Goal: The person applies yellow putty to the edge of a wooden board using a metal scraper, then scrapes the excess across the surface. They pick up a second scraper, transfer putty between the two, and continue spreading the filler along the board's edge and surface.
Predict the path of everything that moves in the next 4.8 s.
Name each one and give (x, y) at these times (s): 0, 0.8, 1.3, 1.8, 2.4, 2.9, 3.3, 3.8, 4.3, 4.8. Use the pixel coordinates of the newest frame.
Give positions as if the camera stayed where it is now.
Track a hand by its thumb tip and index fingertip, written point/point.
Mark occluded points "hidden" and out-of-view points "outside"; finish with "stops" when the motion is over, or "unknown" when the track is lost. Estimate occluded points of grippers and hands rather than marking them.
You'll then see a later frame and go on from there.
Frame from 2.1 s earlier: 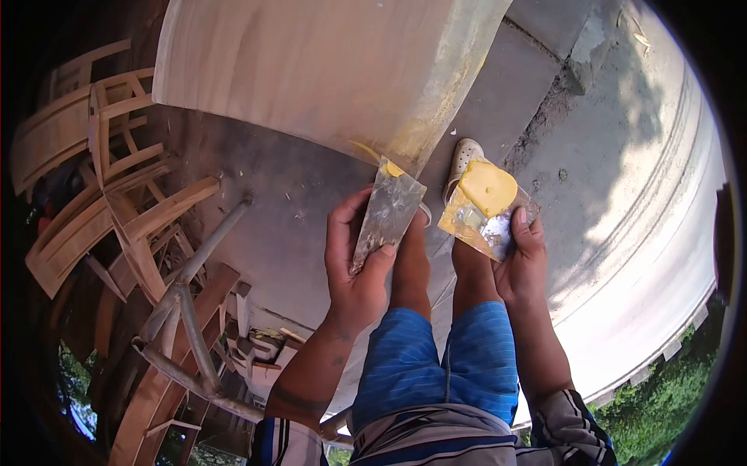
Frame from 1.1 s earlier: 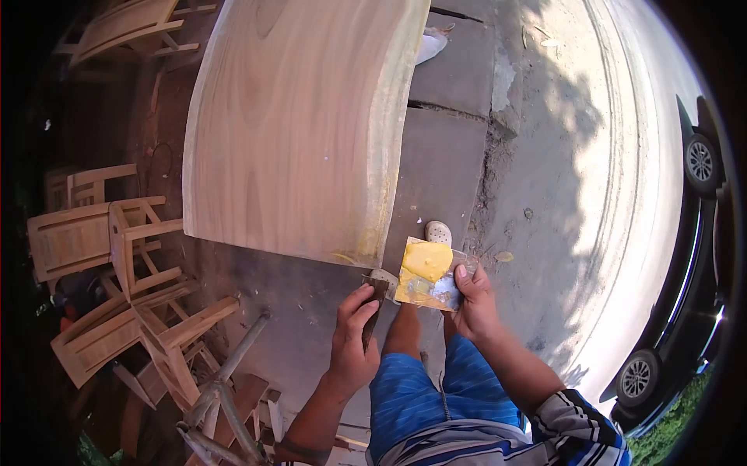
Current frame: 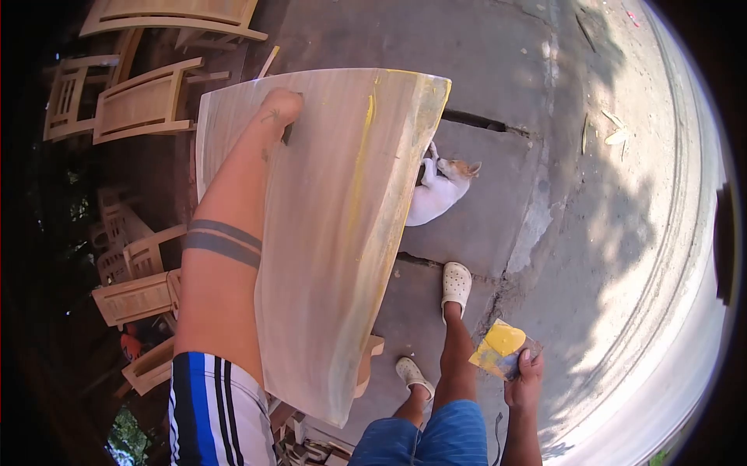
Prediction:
dark metal scraper: (287, 130) (403, 69) (501, 224) (339, 94) (384, 57) (433, 56) (435, 63) (415, 130) (447, 136) (447, 118)
metal scraper with yellow putty blob: (504, 351) (527, 334) (551, 279) (533, 297) (571, 226) (588, 178) (589, 192) (550, 225) (549, 227) (550, 238)
left hand: (298, 97)/(298, 96) (402, 54)/(414, 62) (473, 245)/(508, 202) (330, 112)/(348, 83) (380, 64)/(386, 52) (430, 68)/(444, 59) (440, 80)/(452, 71) (412, 151)/(435, 149) (412, 170)/(457, 141) (423, 124)/(456, 116)
right hand: (530, 350)/(524, 340) (554, 333)/(546, 325) (581, 292)/(572, 272) (571, 307)/(562, 281) unknown

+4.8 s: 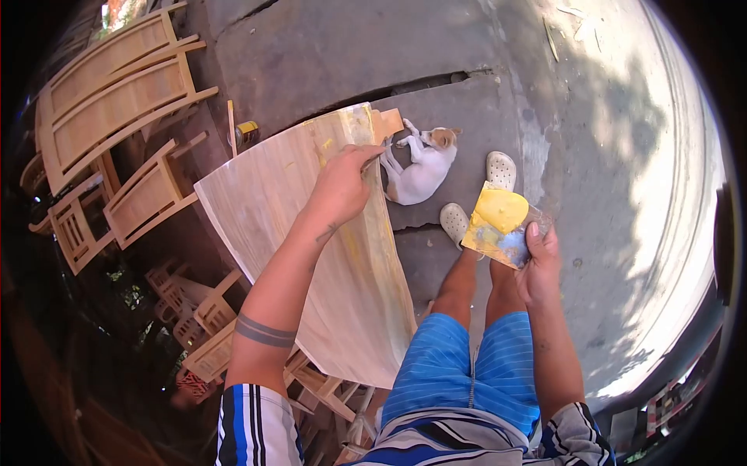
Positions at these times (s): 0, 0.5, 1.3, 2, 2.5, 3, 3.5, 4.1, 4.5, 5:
dark metal scraper: (371, 158) (344, 154) (362, 238) (387, 287) (428, 357) (367, 331) (289, 131) (312, 168) (361, 309) (340, 277)
metal scraper with yellow putty blob: (503, 226) (496, 232) (499, 259) (497, 298) (470, 326) (430, 329) (444, 333) (446, 331) (441, 329) (438, 323)
left hand: (352, 178)/(379, 149) (331, 177)/(352, 147) (378, 265)/(382, 250) (401, 306)/(402, 290) (426, 362)/(432, 348) (364, 345)/(365, 326) (284, 142)/(290, 127) (294, 183)/(319, 160) (364, 319)/(376, 309) (344, 290)/(356, 275)
right hand: (538, 224)/(526, 206) (529, 227)/(517, 211) (529, 256)/(520, 239) (521, 296)/(516, 282) (495, 322)/(486, 309) (451, 329)/(442, 313) (462, 332)/(458, 319) (464, 330)/(461, 317) (460, 329)/(456, 315) (455, 323)/(451, 309)

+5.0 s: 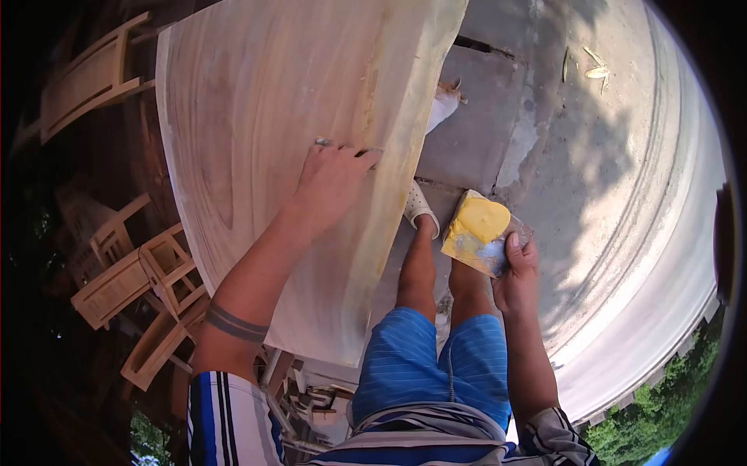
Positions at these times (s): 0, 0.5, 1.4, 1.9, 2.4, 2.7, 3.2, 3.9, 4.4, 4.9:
dark metal scraper: (348, 149) (355, 177) outside outside outside (334, 43) outside (365, 44) (335, 121) (301, 195)
metal scraper with yellow putty blob: (486, 234) (441, 194) (499, 68) (523, 116) (519, 111) (515, 117) (515, 135) (521, 137) (493, 200) (470, 268)
left hand: (349, 168)/(372, 152) (348, 216)/(390, 197) outside outside (349, 10)/outside (308, 60)/(343, 37) (311, 3)/outside (336, 36)/(368, 35) (336, 147)/(357, 128) (278, 217)/(311, 184)
right hand: (517, 232)/(506, 217) (479, 185)/(464, 174) (526, 69)/(518, 65) (551, 116)/(540, 111) (548, 110)/(536, 108) (547, 115)/(535, 110) (547, 134)/(534, 127) (554, 144)/(543, 136) (525, 206)/(516, 191) (495, 272)/(490, 259)

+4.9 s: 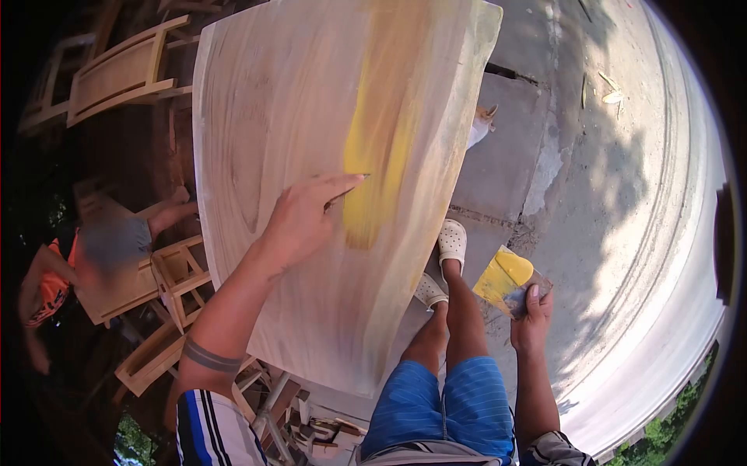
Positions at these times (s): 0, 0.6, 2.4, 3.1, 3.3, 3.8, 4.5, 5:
dark metal scraper: (344, 190) (405, 22) (394, 93) (363, 331) (382, 224) (369, 231) (376, 302) (369, 298)
metal scraper with yellow putty blob: (511, 283) (525, 277) (507, 286) (458, 363) (469, 358) (479, 341) (446, 372) (475, 356)
left hand: (316, 212)/(356, 180) (407, 11)/(427, 16) (380, 96)/(405, 100) (346, 328)/(368, 317) (360, 248)/(386, 228) (345, 250)/(377, 229) (358, 307)/(383, 294) (365, 309)/(388, 295)
right hand: (538, 285)/(531, 274) (552, 280)/(545, 267) (531, 289)/(526, 277) (479, 368)/(477, 356) (490, 365)/(488, 353) (501, 347)/(499, 335) (466, 377)/(464, 364) (497, 362)/(494, 349)

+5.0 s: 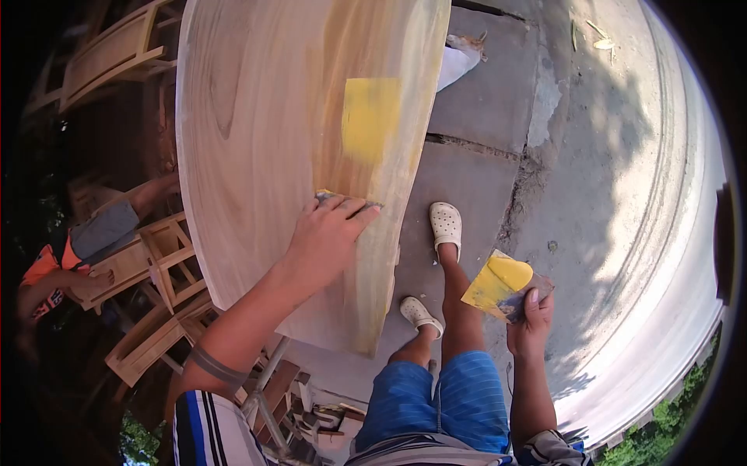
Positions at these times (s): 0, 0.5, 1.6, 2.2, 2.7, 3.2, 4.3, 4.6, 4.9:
dark metal scraper: (348, 205) (390, 115) (348, 181) (344, 327) (339, 363) hidden (357, 313) (339, 359) (322, 331)
metal scraper with yellow putty blob: (505, 287) (509, 280) (472, 335) (436, 392) (433, 385) hidden (425, 388) stops
left hand: (343, 222)/(373, 200) (355, 116)/(391, 110) (324, 185)/(354, 176) (329, 336)/(344, 324) (342, 366)/(355, 357) unknown
right hand: (538, 291)/(530, 274) (540, 284)/(533, 268) (497, 342)/(492, 325) (455, 398)/(453, 385) (450, 392)/(450, 378) unknown

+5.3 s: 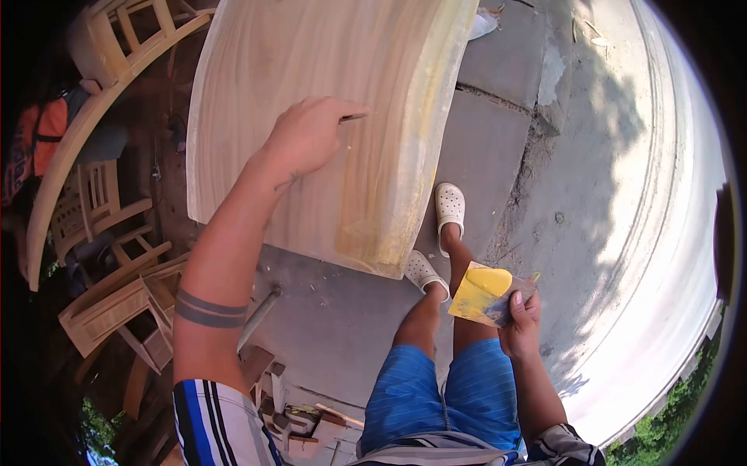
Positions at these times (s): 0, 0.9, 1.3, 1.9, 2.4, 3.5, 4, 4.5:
dark metal scraper: (349, 118) (281, 2) (291, 274) (365, 19) (311, 345) (309, 221) (248, 325) (301, 299)
metal scraper with yellow putty blob: (491, 295) (487, 316) (478, 311) (517, 303) (450, 351) (435, 377) (430, 383) (428, 355)
left hand: (323, 133)/(359, 115) (227, 27)/(277, 2) (297, 301)/(315, 276) (330, 49)/(345, 55) (320, 359)/(331, 345) (288, 249)/(318, 229) (262, 342)/(248, 316) (320, 305)/(302, 303)
right hand: (519, 295)/(510, 281) (540, 330)/(532, 297) (528, 320)/(516, 291) (564, 315)/(554, 284) (488, 365)/(482, 342) (462, 387)/(459, 366) (459, 394)/(455, 373) (454, 360)/(444, 338)

